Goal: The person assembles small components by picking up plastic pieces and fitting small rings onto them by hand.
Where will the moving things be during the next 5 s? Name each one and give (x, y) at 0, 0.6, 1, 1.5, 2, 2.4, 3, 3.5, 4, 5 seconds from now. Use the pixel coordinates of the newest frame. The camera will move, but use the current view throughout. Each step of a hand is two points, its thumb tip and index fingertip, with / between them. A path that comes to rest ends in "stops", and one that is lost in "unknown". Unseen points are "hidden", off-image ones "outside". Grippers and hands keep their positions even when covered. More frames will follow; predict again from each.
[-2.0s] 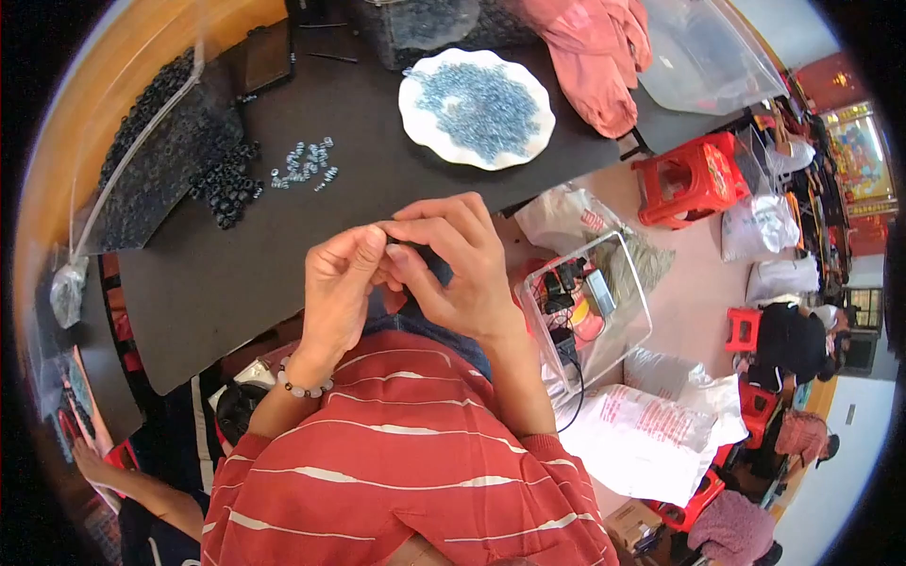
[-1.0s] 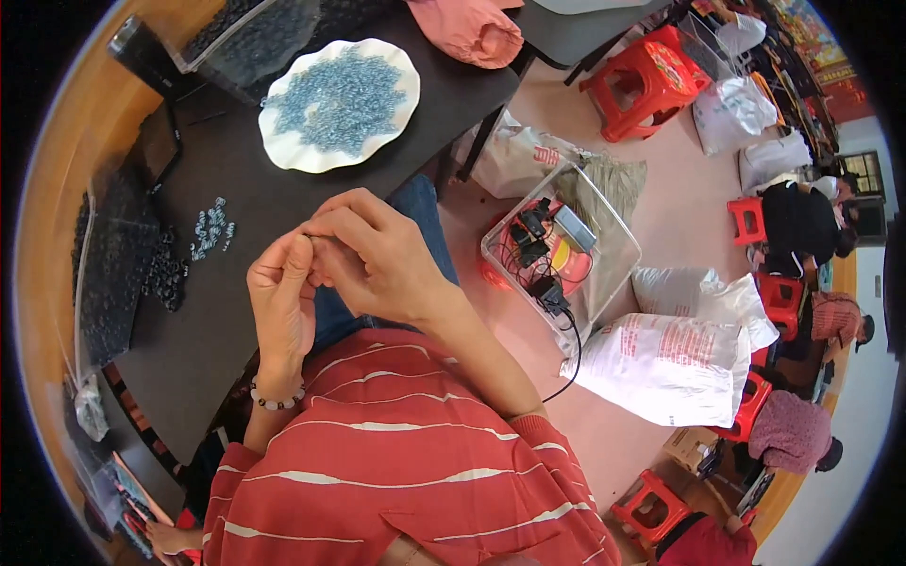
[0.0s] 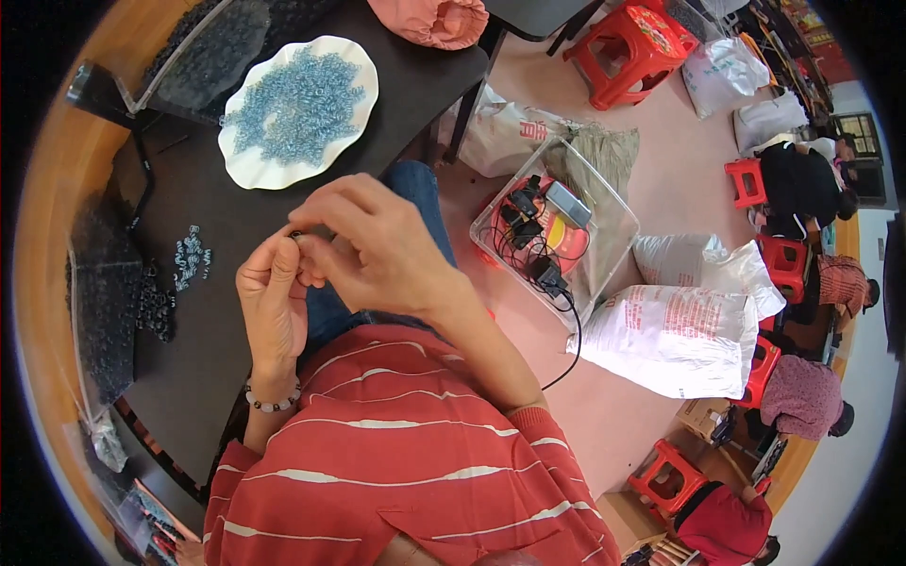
black plastic barrel housing: (294, 235) (289, 240) (284, 240) (282, 248) (259, 272) (254, 267) (225, 298) (210, 349) (214, 372) (205, 391)
left hand: (284, 244)/(302, 223) (274, 249)/(295, 225) (270, 252)/(293, 226) (264, 249)/(291, 239) (242, 268)/(263, 256) (240, 265)/(260, 251) (211, 300)/(223, 286) (197, 356)/(206, 340) (211, 380)/(211, 364) (203, 399)/(203, 383)
right hand: (316, 241)/(306, 219) (314, 250)/(301, 230) (306, 253)/(295, 229) (299, 256)/(287, 237) (273, 269)/(258, 257) (266, 266)/(259, 254) (235, 285)/(209, 283) (229, 265)/(216, 261) (208, 276)/(193, 275) (180, 328)/(169, 330)

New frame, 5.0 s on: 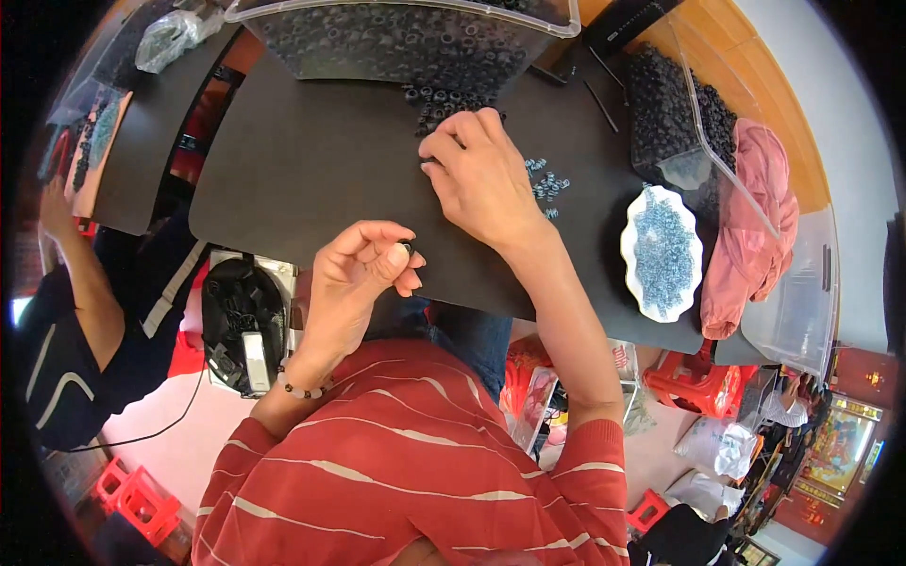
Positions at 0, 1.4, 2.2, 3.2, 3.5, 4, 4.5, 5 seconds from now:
black plastic barrel housing: (405, 248) (499, 301) (513, 321) (539, 340) (527, 345) (529, 303) hidden hidden
small black plastic plunger: hidden (524, 307) (519, 321) (546, 343) (534, 346) (540, 301) hidden hidden
left hand: (399, 251)/(408, 237) (495, 312)/(502, 287) (505, 337)/(515, 310) (531, 356)/(551, 323) (521, 361)/(541, 327) (522, 321)/(531, 288) (513, 305)/(521, 270) (458, 270)/(458, 273)
right hand: (436, 167)/(432, 152) (535, 305)/(532, 305) (529, 317)/(525, 319) (573, 345)/(536, 327) (553, 347)/(528, 334) (584, 280)/(522, 282) (540, 262)/(533, 265) (530, 170)/(533, 149)

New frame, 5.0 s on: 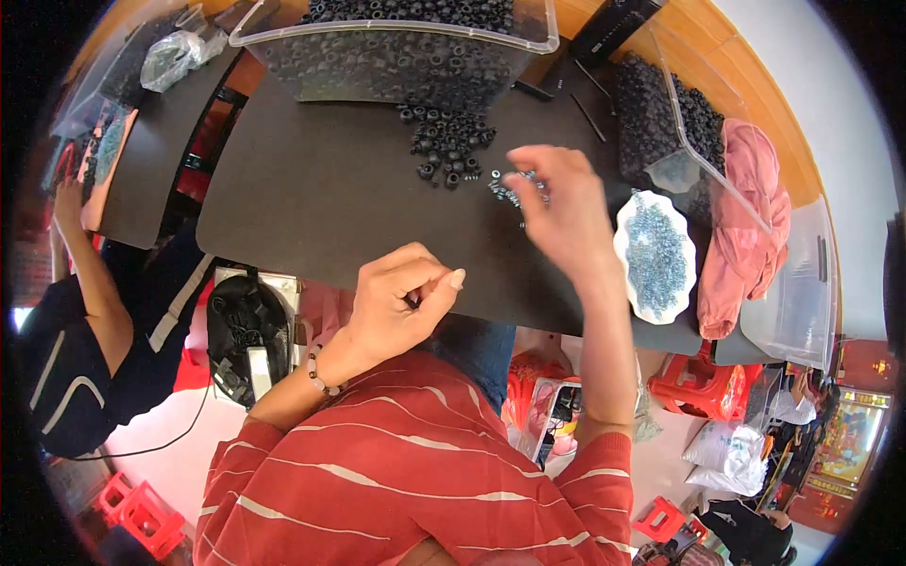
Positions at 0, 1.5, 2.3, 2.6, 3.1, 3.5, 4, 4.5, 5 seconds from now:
black plastic barrel housing: (452, 181) hidden (456, 258) (468, 280) (458, 283) (439, 277) (426, 265) (456, 274) (482, 281)
small metal coil spring: hidden hidden (506, 249) (472, 276) (455, 278) (443, 279) (433, 266) (460, 276) (487, 281)
small black plastic plunger: hidden hidden hidden hidden hidden hidden hidden (480, 277) (495, 288)
left hand: (454, 279)/(454, 282) (432, 251)/(445, 236) (432, 257)/(467, 246) (451, 289)/(471, 267) (449, 290)/(466, 267) (433, 292)/(446, 264) (422, 277)/(431, 254) (451, 288)/(460, 260) (480, 299)/(490, 272)
right hand: (519, 181)/(521, 162) (514, 183)/(505, 170) (511, 252)/(507, 237) (480, 281)/(477, 266) (467, 281)/(469, 241) (452, 261)/(446, 230) (464, 181)/(466, 170) (490, 278)/(476, 267) (505, 290)/(505, 281)

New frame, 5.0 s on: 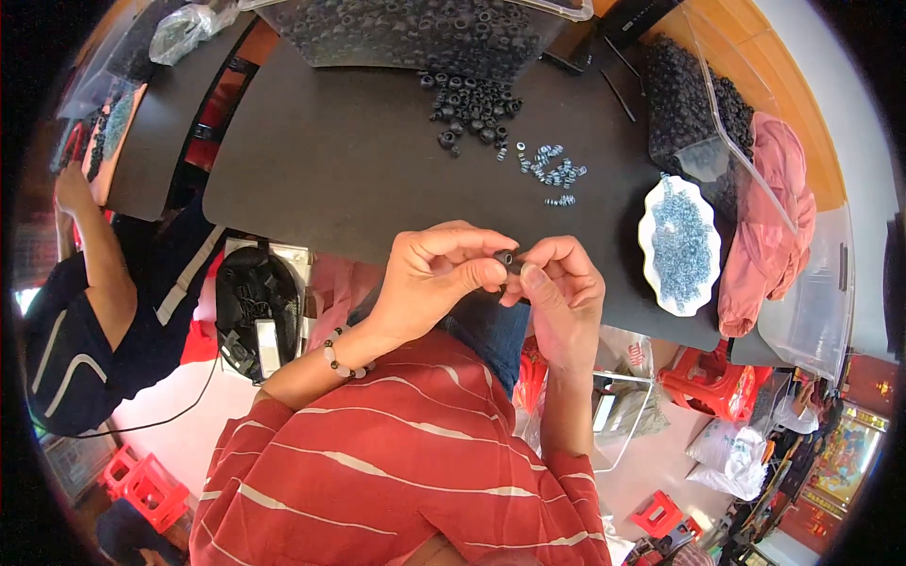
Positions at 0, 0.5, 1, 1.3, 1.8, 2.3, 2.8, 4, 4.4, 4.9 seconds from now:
black plastic barrel housing: (504, 259) (515, 260) (526, 276) (533, 288) (532, 293) (527, 298) (525, 295) (525, 337) (519, 329) (513, 332)
small black plastic plunger: (517, 267) (530, 264) (552, 284) (545, 289) (543, 292) (539, 296) (536, 297) (536, 338) (529, 331) (531, 312)
left hand: (500, 278)/(512, 250) (508, 277)/(518, 246) (522, 290)/(532, 264) (524, 303)/(540, 275) (528, 305)/(537, 281) (516, 305)/(528, 285) (506, 296)/(526, 281) (497, 328)/(538, 322) (498, 321)/(530, 309) (495, 324)/(521, 321)
right hand: (527, 270)/(527, 260) (543, 270)/(533, 256) (567, 285)/(554, 279) (566, 290)/(550, 292) (560, 286)/(548, 307) (553, 292)/(544, 313) (551, 293)/(540, 309) (552, 328)/(521, 320) (551, 329)/(514, 320) (536, 324)/(515, 326)

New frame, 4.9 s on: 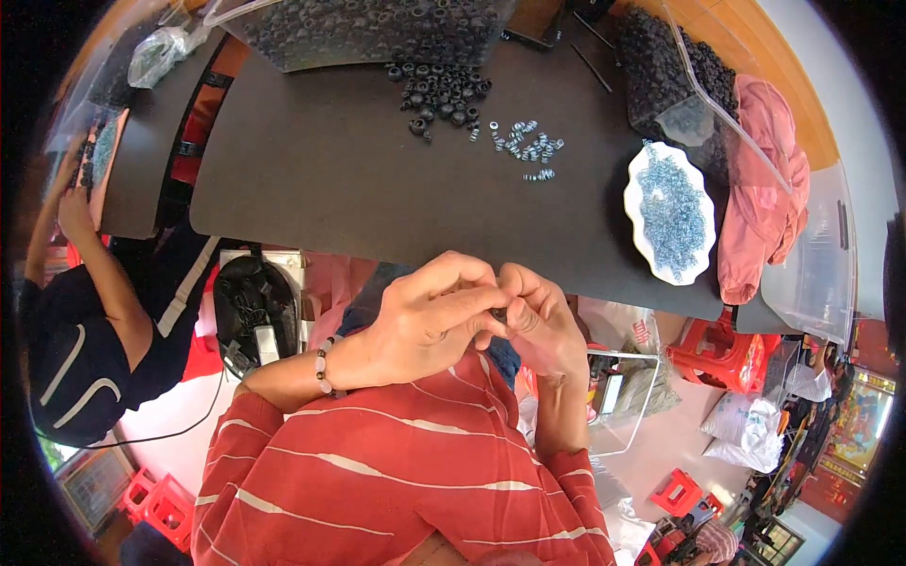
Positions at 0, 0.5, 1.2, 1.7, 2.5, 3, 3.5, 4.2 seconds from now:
black plastic barrel housing: (498, 313) (505, 270) (754, 63) hidden hidden hidden hidden hidden
small black plastic plunger: (515, 290) (515, 270) (753, 58) hidden hidden hidden hidden hidden
black plastic barrel housing: (418, 126) (418, 126) (418, 126) hidden hidden hidden (462, 227) (462, 249)
left hand: (481, 306)/(504, 300) (489, 272)/(501, 254) (444, 218)/(465, 195) (423, 212)/(436, 195) (444, 233)/(459, 213) (462, 253)/(472, 233) (444, 229)/(456, 214) (448, 246)/(463, 241)
right hand: (520, 301)/(501, 307) (537, 253)/(507, 264) (755, 79)/(759, 67) (428, 140)/(426, 116) (459, 238)/(459, 227) (471, 258)/(471, 242) (483, 224)/(486, 217) (464, 248)/(475, 235)

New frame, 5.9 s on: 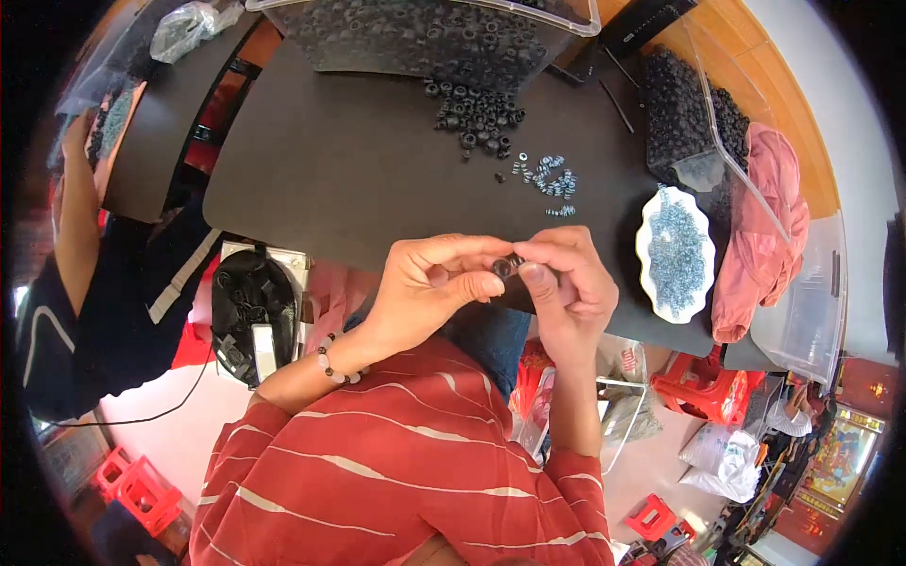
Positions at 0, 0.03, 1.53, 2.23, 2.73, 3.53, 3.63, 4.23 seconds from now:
black plastic barrel housing: (503, 267) (502, 268) (481, 262) (525, 298) (528, 300) (528, 313) stops
small metal coil spring: (515, 260) (515, 262) (482, 262) hidden hidden hidden hidden hidden
small black plastic plunger: (500, 177) (500, 177) (531, 238) (555, 310) (552, 305) (542, 318) stops
left hand: (495, 281)/(507, 249) (493, 281)/(505, 250) (476, 275)/(487, 243) (515, 311)/(527, 284) (521, 312)/(531, 290) (517, 320)/(533, 300) stops
right hand: (528, 266)/(526, 249) (523, 270)/(521, 253) (529, 245)/(526, 229) (572, 309)/(555, 303) (561, 307)/(555, 299) (537, 330)/(547, 315) stops

